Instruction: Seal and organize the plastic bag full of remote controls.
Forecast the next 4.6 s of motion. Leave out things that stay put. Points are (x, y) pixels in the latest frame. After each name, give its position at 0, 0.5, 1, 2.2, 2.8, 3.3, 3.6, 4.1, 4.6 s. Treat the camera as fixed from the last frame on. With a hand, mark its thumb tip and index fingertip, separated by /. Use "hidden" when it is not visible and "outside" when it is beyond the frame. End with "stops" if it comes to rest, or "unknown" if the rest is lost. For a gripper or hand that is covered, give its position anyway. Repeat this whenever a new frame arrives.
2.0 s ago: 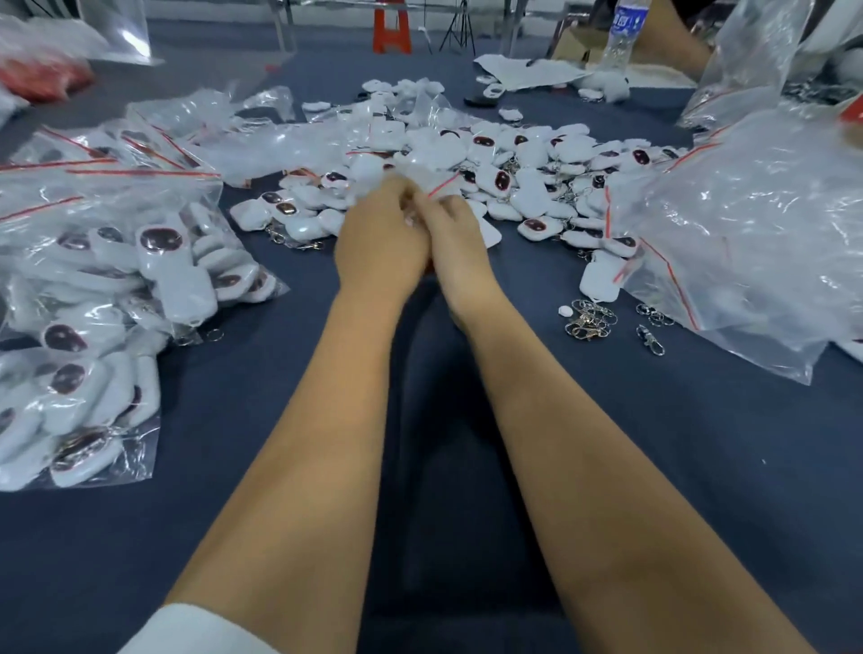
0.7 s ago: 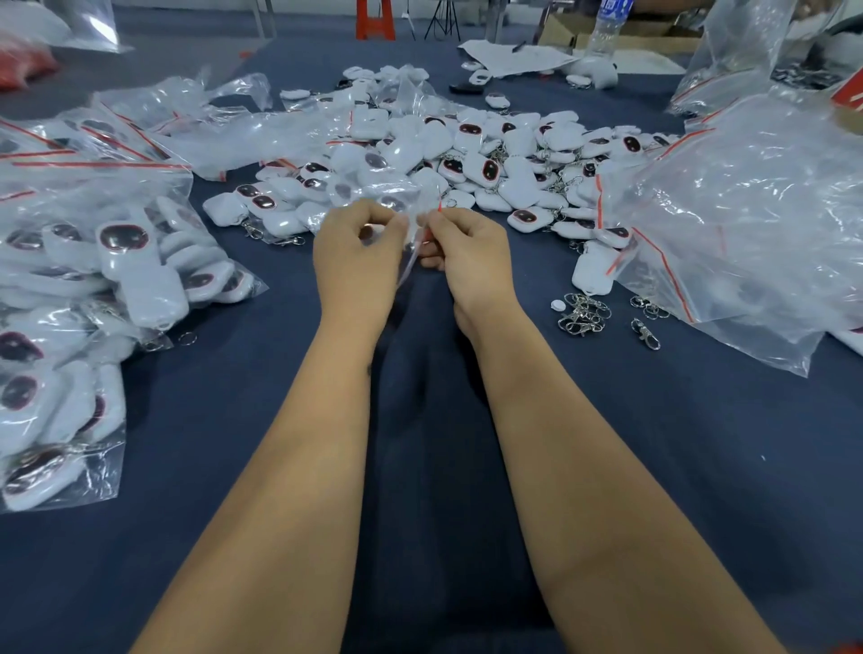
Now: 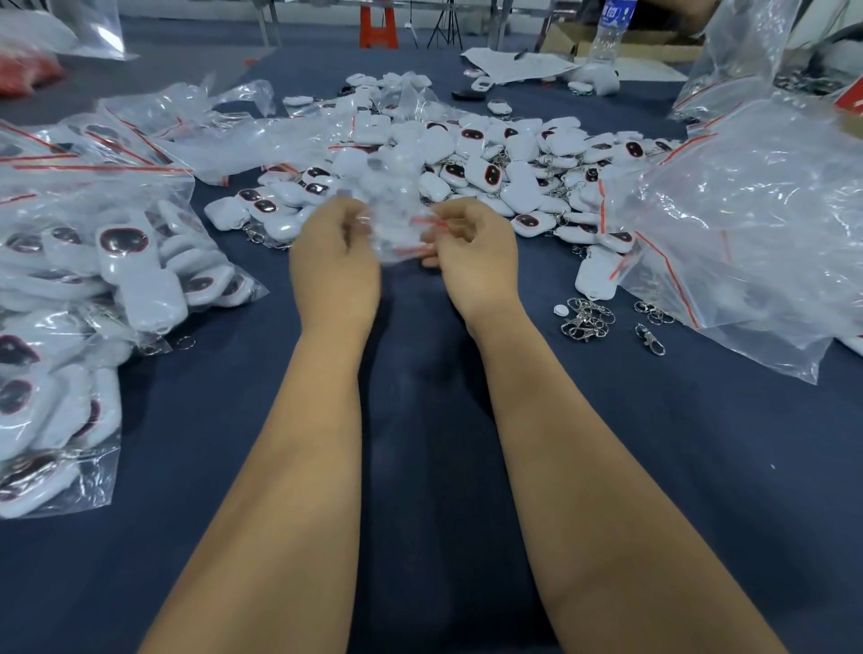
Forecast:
clear zip bag with red seal: (387, 205) (317, 187) (357, 207) (365, 204) (365, 204) (365, 204) (365, 204) (373, 225) (318, 244)
white keychain remote with dark oval face: hidden (436, 246) (433, 215) (413, 232) (412, 234) (413, 234) (414, 232) (459, 187) (407, 216)
left hand: (353, 230)/(374, 204) (312, 253)/(344, 222) (375, 234)/(385, 221) (394, 248)/(415, 228) (409, 229)/(417, 238) (410, 227)/(415, 233) (408, 231)/(415, 237) (390, 252)/(385, 207) (387, 206)/(401, 207)
right hand: (436, 242)/(427, 217) (453, 269)/(425, 220) (449, 219)/(431, 214) (409, 246)/(412, 222) (420, 231)/(406, 223) (420, 232)/(406, 223) (422, 236)/(404, 225) (470, 184)/(467, 184) (407, 222)/(419, 218)

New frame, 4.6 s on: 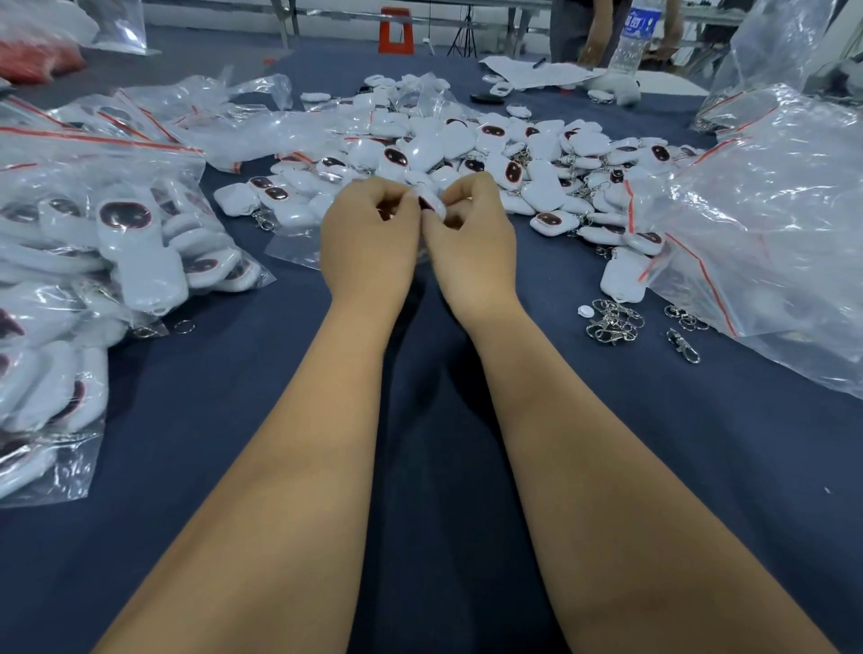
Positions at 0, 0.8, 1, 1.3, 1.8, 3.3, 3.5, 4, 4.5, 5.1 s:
clear zip bag with red seal: (330, 227) (339, 177) (343, 211) (335, 213) (329, 215) stops
white keychain remote with dark oval face: hidden (483, 220) (478, 227) (472, 216) (472, 202) (430, 214) stops
left hand: (405, 192)/(420, 194) (350, 174)/(339, 137) (412, 253)/(429, 219) (381, 246)/(414, 230) (404, 232)/(401, 181) (404, 235)/(444, 219) (410, 230)/(412, 244) (426, 214)/(416, 241) (425, 215)/(427, 241) (424, 215)/(420, 232)
right hand: (425, 210)/(438, 206) (493, 235)/(490, 187) (482, 248)/(487, 213) (495, 208)/(490, 236) (458, 203)/(465, 205) (429, 233)/(422, 210) (428, 236)/(421, 215) (437, 217)/(425, 203) (438, 216)/(427, 215) (439, 216)/(430, 213)

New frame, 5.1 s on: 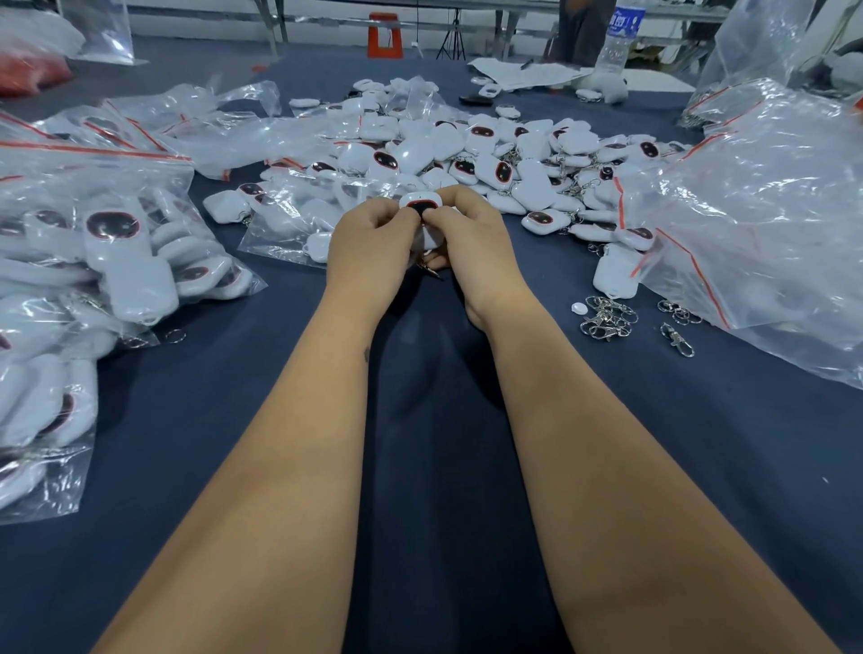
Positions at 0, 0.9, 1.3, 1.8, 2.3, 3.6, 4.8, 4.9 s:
white keychain remote with dark oval face: (422, 218) (451, 182) (422, 201) hidden hidden hidden hidden hidden
white keychain remote with dark oval face: (546, 221) (546, 221) (546, 221) (546, 221) (520, 219) (434, 217) (429, 221) (429, 222)
left hand: (414, 217)/(411, 234) (406, 240)/(403, 180) (396, 213)/(396, 178) (404, 221)/(416, 189) (352, 224)/(369, 199) (412, 231)/(426, 245) (419, 215)/(429, 233) (417, 218)/(426, 235)
right hand: (429, 218)/(421, 215) (459, 190)/(463, 181) (422, 204)/(428, 197) (457, 218)/(433, 204) (489, 224)/(485, 208) (438, 241)/(436, 209) (437, 219)/(430, 216) (437, 221)/(430, 218)

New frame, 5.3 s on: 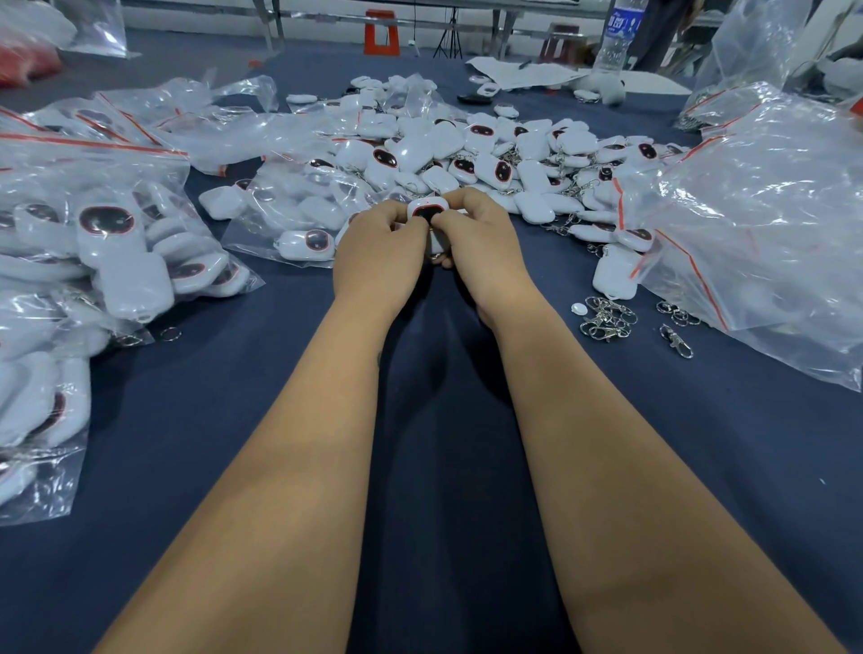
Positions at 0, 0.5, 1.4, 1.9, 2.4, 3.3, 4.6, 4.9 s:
clear zip bag with red seal: (302, 213) (302, 213) (313, 218) (312, 221) (325, 194) (269, 198) (297, 224) (297, 224)
white keychain remote with dark oval face: (430, 221) (425, 220) (445, 185) hidden hidden hidden hidden hidden
left hand: (417, 219)/(426, 233) (413, 213)/(416, 223) (402, 234)/(400, 195) (405, 201)/(421, 179) (295, 173)/(290, 147) (280, 219)/(285, 180) (389, 249)/(408, 256) (382, 249)/(414, 232)
right hand: (437, 219)/(427, 213) (435, 229)/(421, 218) (450, 202)/(458, 194) (415, 240)/(397, 247) (470, 201)/(461, 203) (352, 224)/(361, 179) (426, 181)/(422, 203) (424, 232)/(435, 202)

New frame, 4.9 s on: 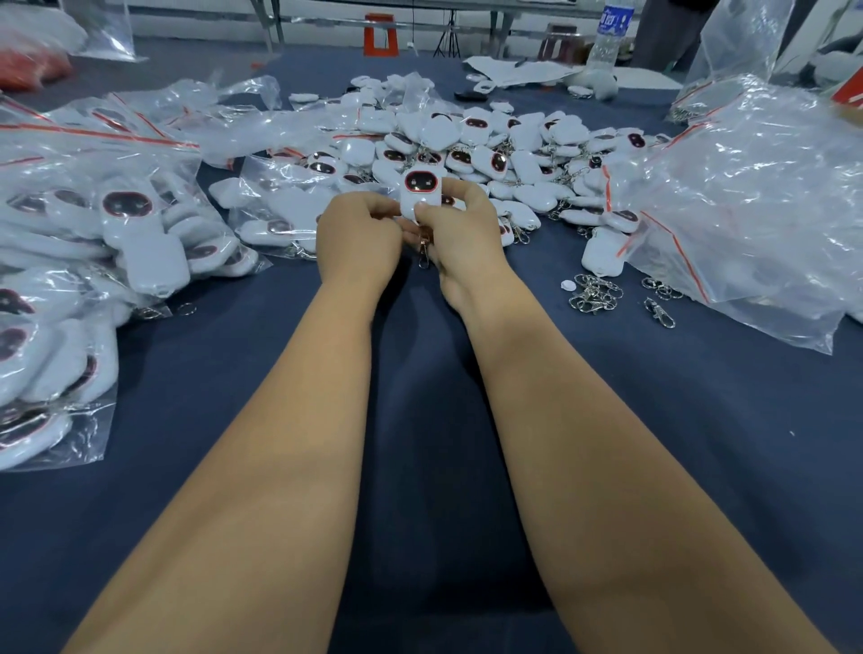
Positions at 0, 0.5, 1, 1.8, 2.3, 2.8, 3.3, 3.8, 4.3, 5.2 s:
clear zip bag with red seal: (299, 208) (299, 208) (299, 208) (299, 208) (299, 208) (299, 208) (299, 208) (321, 205) (310, 206) (347, 202)
white keychain remote with dark oval face: (421, 193) (424, 191) (416, 202) (415, 203) (420, 201) (418, 199) (414, 194) (472, 166) (416, 198) hidden
left hand: (382, 232)/(412, 216) (408, 197)/(412, 227) (400, 211)/(417, 214) (408, 196)/(410, 209) (408, 202)/(420, 211) (408, 194)/(421, 207) (403, 186)/(419, 191) (407, 216)/(392, 213) (388, 193)/(399, 195) (248, 185)/(260, 176)
right hand: (421, 216)/(431, 187) (425, 205)/(417, 199) (414, 197)/(409, 192) (419, 207)/(403, 192) (424, 201)/(412, 195) (418, 199)/(406, 187) (417, 193)/(406, 182) (478, 156)/(481, 158) (409, 196)/(413, 193) (434, 185)/(413, 152)

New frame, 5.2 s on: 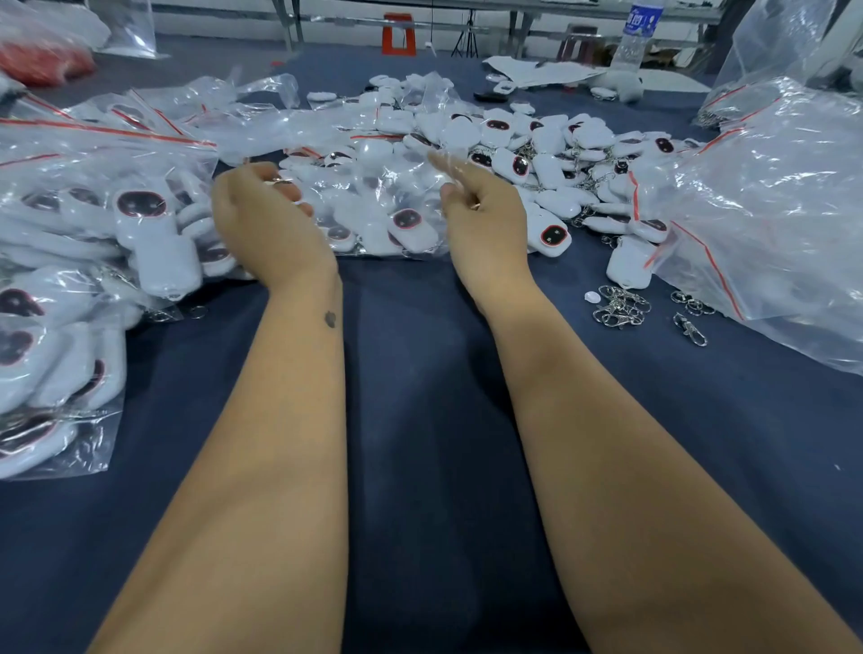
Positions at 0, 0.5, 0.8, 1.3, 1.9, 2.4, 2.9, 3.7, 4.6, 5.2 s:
clear zip bag with red seal: (364, 205) (373, 209) (321, 208) (318, 209) (318, 209) (318, 209) (318, 209) (318, 209) (318, 209) (330, 206)
white keychain remote with dark oval face: hidden hidden (468, 212) (464, 225) (434, 187) (434, 202) (441, 203) (439, 204) (460, 201) (476, 167)
left hand: (263, 185)/(277, 176) (464, 228)/(452, 215) (398, 237)/(370, 229) (422, 233)/(450, 226) (408, 204)/(432, 191) (421, 195)/(444, 190) (439, 213)/(454, 207) (430, 210)/(451, 186) (424, 191)/(439, 175) (391, 226)/(378, 212)
right hand: (455, 189)/(433, 154) (500, 211)/(479, 185) (510, 227)/(494, 187) (457, 233)/(477, 212) (431, 197)/(445, 180) (431, 224)/(436, 195) (434, 218)/(443, 198) (439, 205)/(429, 194) (468, 196)/(462, 190) (480, 158)/(493, 163)

